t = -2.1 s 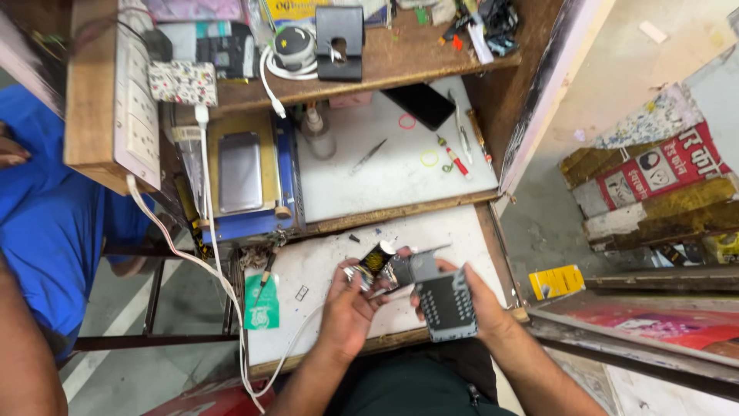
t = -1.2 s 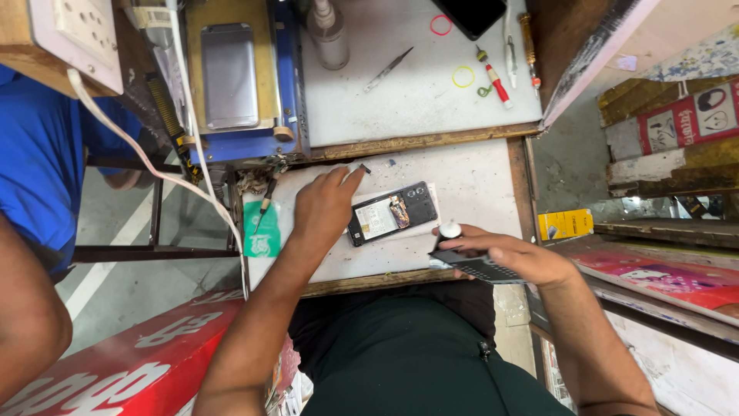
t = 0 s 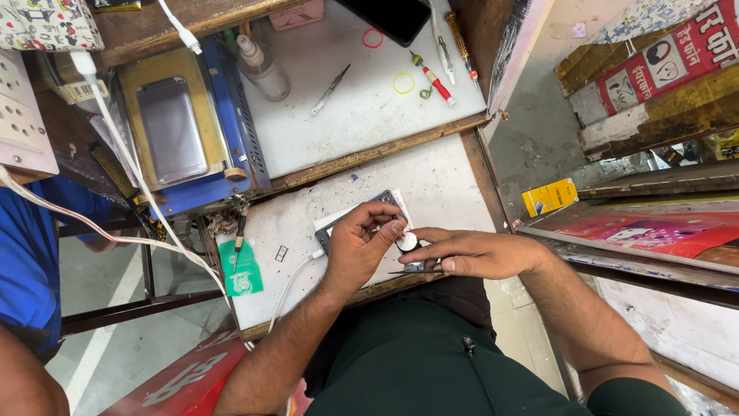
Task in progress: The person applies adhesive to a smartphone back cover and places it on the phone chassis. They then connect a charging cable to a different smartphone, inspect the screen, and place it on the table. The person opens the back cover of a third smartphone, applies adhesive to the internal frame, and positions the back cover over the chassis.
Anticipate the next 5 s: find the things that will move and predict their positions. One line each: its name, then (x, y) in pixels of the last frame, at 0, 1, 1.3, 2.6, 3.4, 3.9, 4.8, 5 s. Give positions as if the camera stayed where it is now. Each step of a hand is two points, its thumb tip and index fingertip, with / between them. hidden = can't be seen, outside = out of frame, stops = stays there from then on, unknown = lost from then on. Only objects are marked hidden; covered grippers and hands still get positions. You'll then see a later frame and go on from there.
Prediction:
purple phone back cover: (420, 270) (437, 218) (430, 185) (294, 251) (322, 223) (328, 230) (358, 236) (359, 235)
black and yellow glue tube: (408, 242) (394, 216) (351, 105) (337, 110) stops
small black glue cap: hidden hidden (359, 67) (344, 73) (344, 73) hidden hidden hidden
left hand: (397, 225)/(399, 213) (404, 230)/(399, 196) (353, 131)/(341, 110) (288, 302)/(329, 245) (327, 265)/(300, 235) (334, 269)/(305, 238) (359, 270)/(341, 241) (359, 270)/(341, 240)
right hand: (444, 266)/(409, 262) (448, 175)/(406, 183) (461, 143)/(413, 134) (461, 168)/(455, 123) (503, 196)/(516, 163) (370, 267)/(366, 235) (413, 243)/(404, 226) (408, 243)/(401, 226)

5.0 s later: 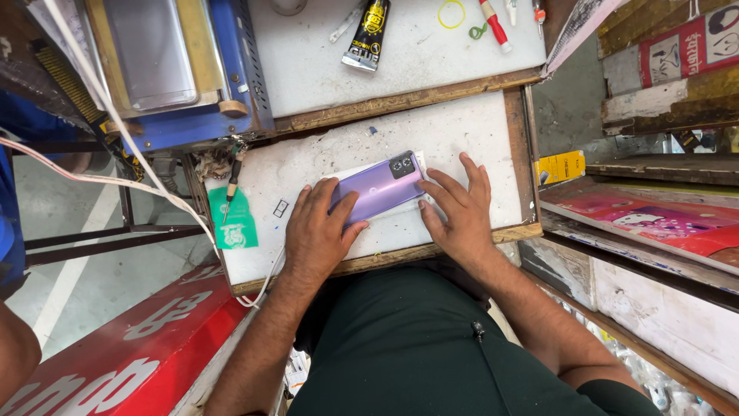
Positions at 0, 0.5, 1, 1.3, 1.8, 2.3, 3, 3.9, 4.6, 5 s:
purple phone back cover: (372, 190) (374, 189) (374, 190) (373, 190) (374, 186) (369, 189) (372, 184) (372, 185) (379, 174) (385, 177)
left hand: (367, 227)/(351, 192) (369, 229)/(353, 193) (350, 217)/(339, 189) (341, 229)/(325, 197) (351, 231)/(334, 197) (357, 227)/(344, 198) (373, 224)/(364, 196) (383, 229)/(360, 187) (378, 203)/(364, 165) (380, 200)/(365, 163)
right hand: (424, 204)/(420, 184) (421, 203)/(421, 185) (423, 200)/(424, 184) (403, 212)/(397, 189) (375, 233)/(363, 205) (377, 210)/(367, 179) (376, 209)/(371, 174) (373, 212)/(371, 173) (384, 232)/(380, 184) (393, 226)/(401, 176)

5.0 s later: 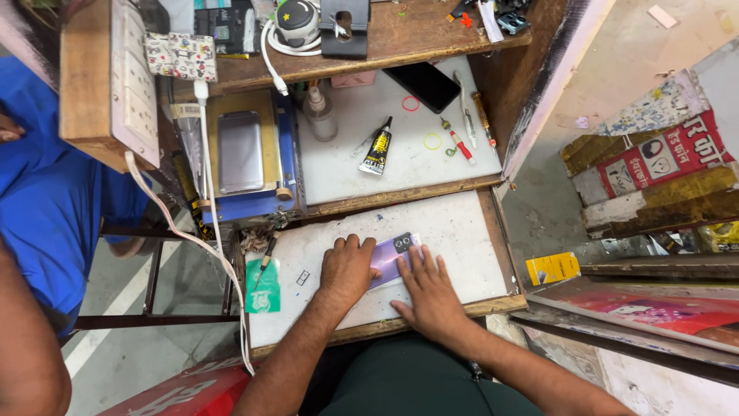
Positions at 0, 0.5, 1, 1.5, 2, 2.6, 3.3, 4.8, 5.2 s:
black smartphone: (385, 261) (385, 261) (385, 261) (385, 261) (390, 263) (398, 243) (394, 261) stops
left hand: (381, 278)/(368, 247) (379, 276)/(370, 245) (380, 275)/(372, 244) (381, 276)/(372, 243) (381, 275)/(375, 263) (400, 292)/(397, 275) (311, 279)/(310, 270) (365, 241)/(359, 231) (376, 248)/(379, 236)
right hand: (391, 301)/(398, 257) (380, 280)/(378, 245) (374, 285)/(371, 245) (375, 290)/(383, 243) (395, 303)/(385, 281) (400, 251)/(393, 244) (400, 262)/(388, 251) stops

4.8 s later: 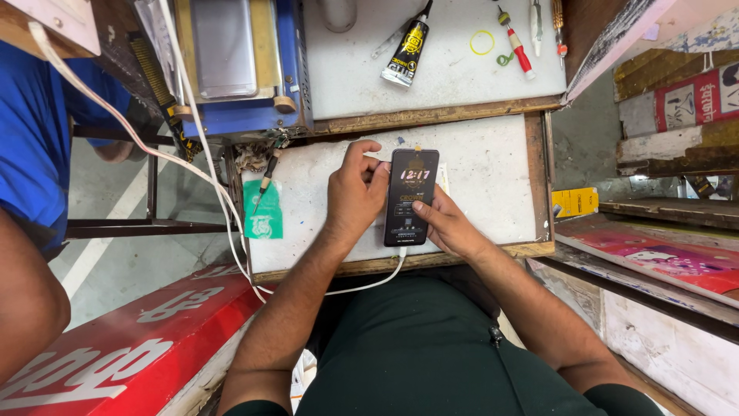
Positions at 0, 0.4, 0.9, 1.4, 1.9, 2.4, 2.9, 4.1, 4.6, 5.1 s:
black smartphone: (411, 198) (415, 194) (418, 196) (417, 195) (419, 193) (417, 195) (419, 195) (448, 198) (442, 204) (420, 214)
white packet with yellow print: (442, 179) (442, 179) (442, 179) (442, 179) (442, 179) (442, 179) (442, 179) (407, 209) (393, 189) (380, 176)
left hand: (384, 167)/(378, 154) (396, 177)/(400, 162) (354, 270)/(355, 257) (400, 195)/(399, 164) (401, 194)/(405, 168) (358, 198)/(350, 171) (235, 234)/(225, 223) (386, 199)/(384, 179) (371, 185)/(359, 167) (400, 203)/(392, 165)
right hand: (413, 199)/(403, 178) (417, 196)/(407, 175) (417, 199)/(406, 178) (420, 197)/(407, 177) (422, 197)/(410, 178) (418, 198)/(406, 180) (424, 198)/(411, 186) (466, 193)/(433, 186) (469, 188)/(420, 197) (444, 194)/(402, 207)

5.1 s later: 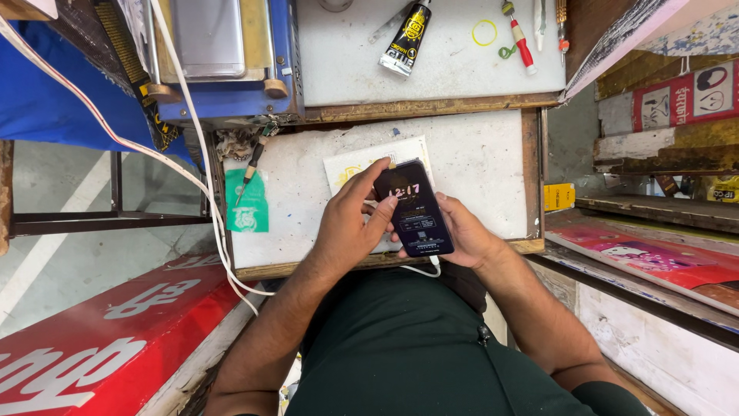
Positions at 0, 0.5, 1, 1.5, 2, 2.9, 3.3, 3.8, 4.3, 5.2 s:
purple phone back cover: hidden (394, 185) (408, 172) hidden hidden hidden hidden hidden hidden hidden
black smartphone: (413, 209) (401, 204) (409, 195) (404, 225) (356, 215) (226, 265) (240, 220) (369, 178) (373, 180) (371, 199)
white charging cable: (231, 275) (231, 275) (231, 275) (231, 275) (258, 299) (246, 355) (468, 196) (597, 41) (474, 48) (474, 48)
left hand: (394, 198)/(387, 157) (402, 200)/(376, 155) (379, 188)/(361, 158) (360, 210)/(369, 203) (298, 198)/(310, 193) (146, 266)/(157, 259) (164, 245)/(181, 235) (315, 171)/(321, 172) (332, 181)/(338, 182) (329, 203)/(330, 192)
right hand: (438, 189)/(394, 201) (419, 205)/(397, 189) (423, 174)/(394, 172) (413, 188)/(379, 232) (463, 200)/(405, 229) (273, 344)/(256, 357) (436, 243)/(412, 247) (616, 167)/(605, 139) (420, 204)/(408, 143) (392, 227)/(385, 172)

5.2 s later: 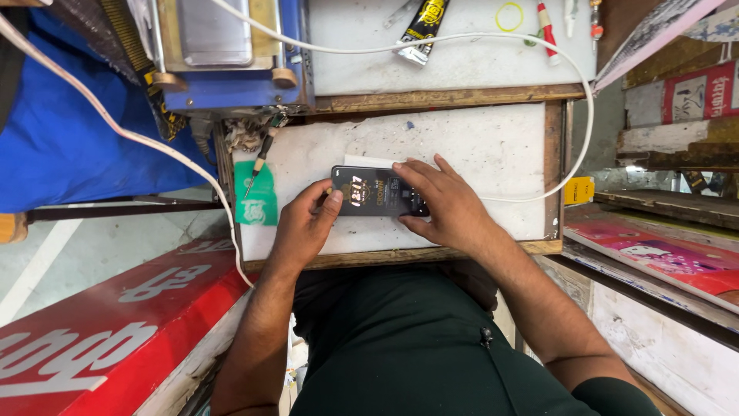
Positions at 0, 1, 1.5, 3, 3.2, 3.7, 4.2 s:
black smartphone: (381, 192) (365, 198) (354, 200) (359, 197) (357, 196) (350, 192) (336, 183)
white packet with yellow print: (375, 162) (375, 162) (375, 162) (375, 162) (375, 162) (375, 162) (400, 209)
left hand: (338, 195)/(339, 183) (352, 228)/(351, 176) (422, 228)/(427, 162) (360, 229)/(367, 173) (362, 225)/(369, 174) (355, 221)/(351, 175) (343, 211)/(329, 160)
right hand: (401, 222)/(395, 165) (429, 230)/(457, 156) (421, 230)/(433, 161) (428, 226)/(424, 174) (434, 226)/(436, 197) (430, 219)/(436, 203) (435, 220)/(442, 204)

